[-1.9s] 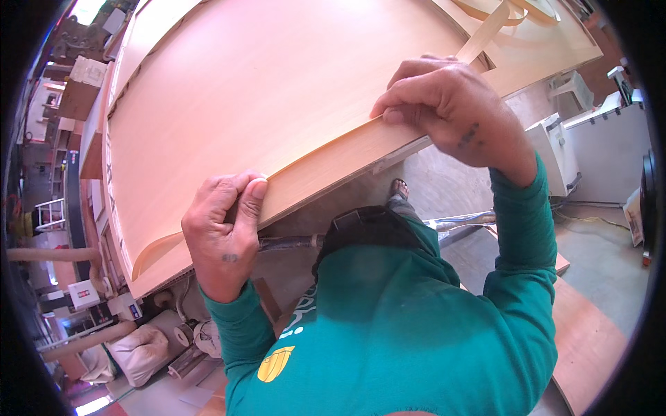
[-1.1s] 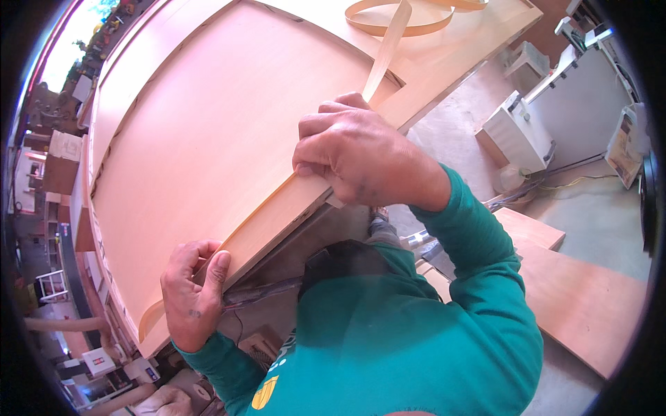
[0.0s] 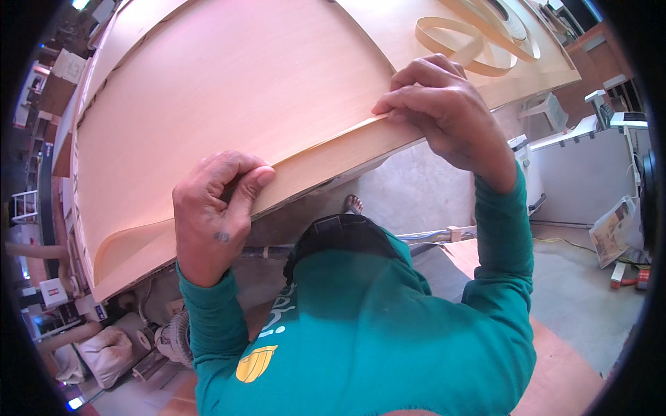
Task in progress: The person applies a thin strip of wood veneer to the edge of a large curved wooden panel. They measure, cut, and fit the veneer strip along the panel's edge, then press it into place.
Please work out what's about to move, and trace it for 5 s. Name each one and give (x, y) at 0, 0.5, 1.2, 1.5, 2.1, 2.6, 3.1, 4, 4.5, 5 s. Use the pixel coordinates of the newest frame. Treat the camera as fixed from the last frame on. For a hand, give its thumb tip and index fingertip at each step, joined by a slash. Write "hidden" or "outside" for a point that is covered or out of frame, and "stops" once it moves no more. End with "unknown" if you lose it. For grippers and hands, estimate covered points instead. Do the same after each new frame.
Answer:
long veneer edge-banding strip with its roll: (328, 138) (331, 137) (334, 135) (375, 117) (396, 104) (401, 99) (402, 93) (400, 99) stops
left hand: (266, 171)/(258, 171) (257, 172)/(250, 169) (278, 167)/(262, 161) (372, 122)/(357, 116) (373, 112)/(358, 112) (369, 105)/(355, 100) (366, 108)/(349, 106) (360, 115)/(349, 116) stops
right hand: (392, 116)/(390, 108) (395, 116)/(396, 111) (400, 130)/(386, 113) (401, 119)/(389, 112) (549, 92)/(545, 65) (455, 85)/(443, 75) (448, 84)/(444, 84) (443, 84)/(441, 85) stops

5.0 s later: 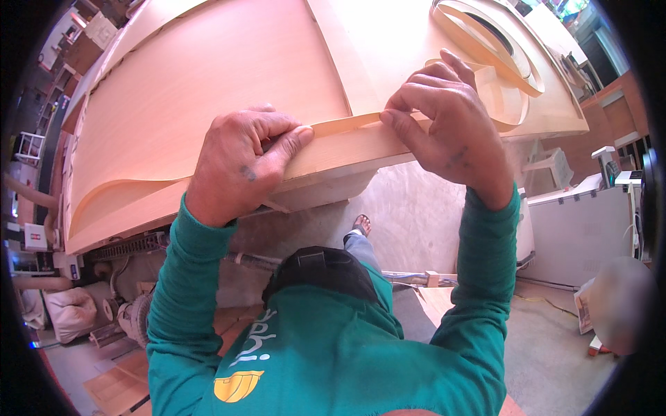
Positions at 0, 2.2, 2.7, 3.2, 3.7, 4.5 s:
long veneer edge-banding strip with its roll: (346, 124) (335, 134) stops

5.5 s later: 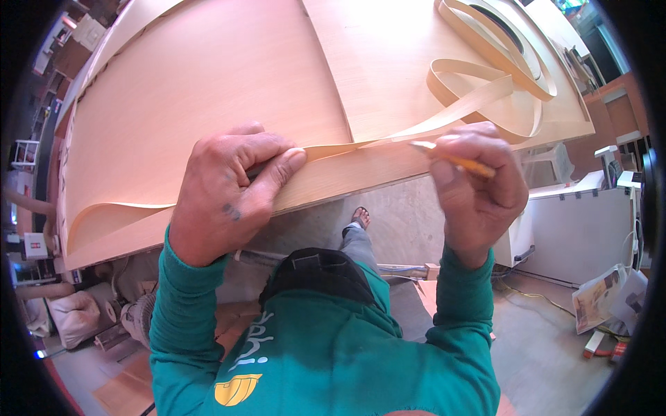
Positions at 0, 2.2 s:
long veneer edge-banding strip with its roll: (333, 151) (369, 146)

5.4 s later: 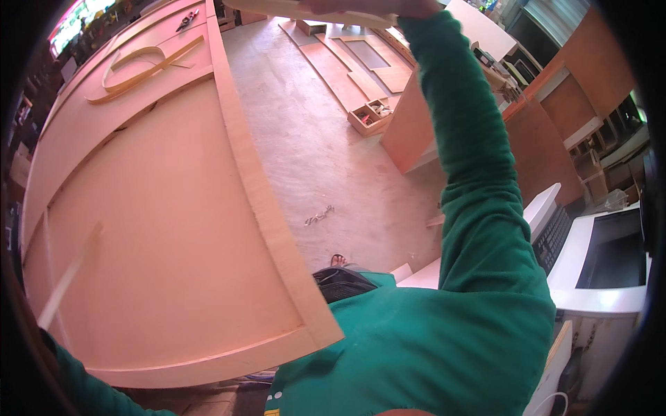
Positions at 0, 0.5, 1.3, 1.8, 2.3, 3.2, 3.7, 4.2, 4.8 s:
long veneer edge-banding strip with its roll: (312, 10) (258, 14) (477, 11) (456, 3) outside (451, 37) (459, 16) (471, 14) (443, 24)
right hand: (308, 9)/(315, 1) outside (532, 46)/(523, 36) (547, 6)/(550, 8) (535, 42)/(541, 47) (501, 70)/(503, 68) (500, 62)/(504, 58) (508, 51)/(517, 40) (503, 21)/(496, 21)

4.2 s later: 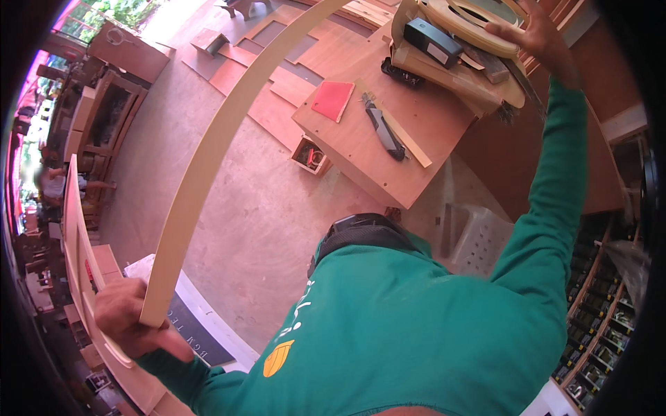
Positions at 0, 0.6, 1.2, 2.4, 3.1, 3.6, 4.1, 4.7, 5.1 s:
long veneer edge-banding strip with its roll: (213, 146) (222, 184) (381, 135) (368, 108) (381, 93) (378, 104) (380, 105) (391, 105) (387, 87)
short veneer offcut: (402, 134) (402, 134) (402, 134) (402, 134) (453, 173) (406, 187) (423, 189) (414, 165) (424, 155)
left hand: (178, 376)/(147, 316) (199, 311)/(187, 270) (296, 218)/(302, 226) (341, 158)/(346, 157) (349, 132)/(361, 139) (352, 131)/(365, 140) (352, 136)/(365, 144) (366, 162)/(363, 156) (344, 143)/(349, 154)
right hand: (488, 33)/outside outside (514, 12)/(512, 18) (435, 157)/(428, 140) (435, 222)/(433, 218) (403, 199)/(400, 198) (401, 191)/(399, 188) (383, 171)/(378, 169) (422, 149)/(420, 151)

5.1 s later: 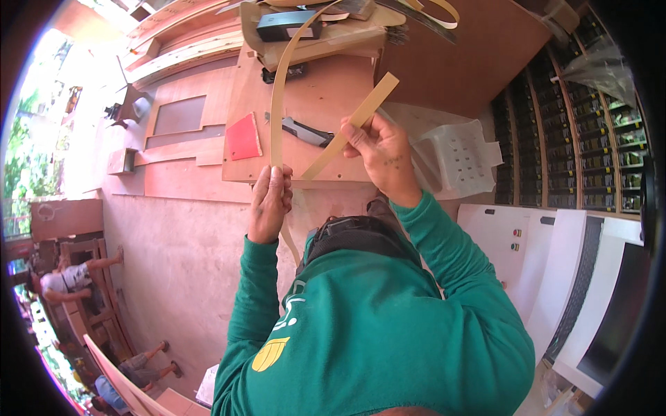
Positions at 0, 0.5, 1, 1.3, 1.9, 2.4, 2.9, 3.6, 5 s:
long veneer edge-banding strip with its roll: (278, 94) (265, 116) (278, 116) (291, 105) (323, 112) (319, 108) (325, 115) stops
short veneer offcut: (350, 127) (289, 205) (288, 216) (283, 174) (313, 183) (327, 175) stops
left hand: (277, 168)/(289, 174) (266, 164)/(280, 156) (279, 166)/(295, 162) (282, 170)/(293, 171) (311, 185)/(320, 191) (323, 177)/(331, 182) (326, 177)/(332, 184) (328, 180)/(337, 185) (331, 180)/(339, 188)
right hand: (345, 123)/(344, 126) (292, 197)/(298, 199) (289, 198)/(298, 204) (302, 187)/(309, 185) (312, 170)/(315, 171) (329, 147)/(328, 156) (327, 151)/(333, 161) stops

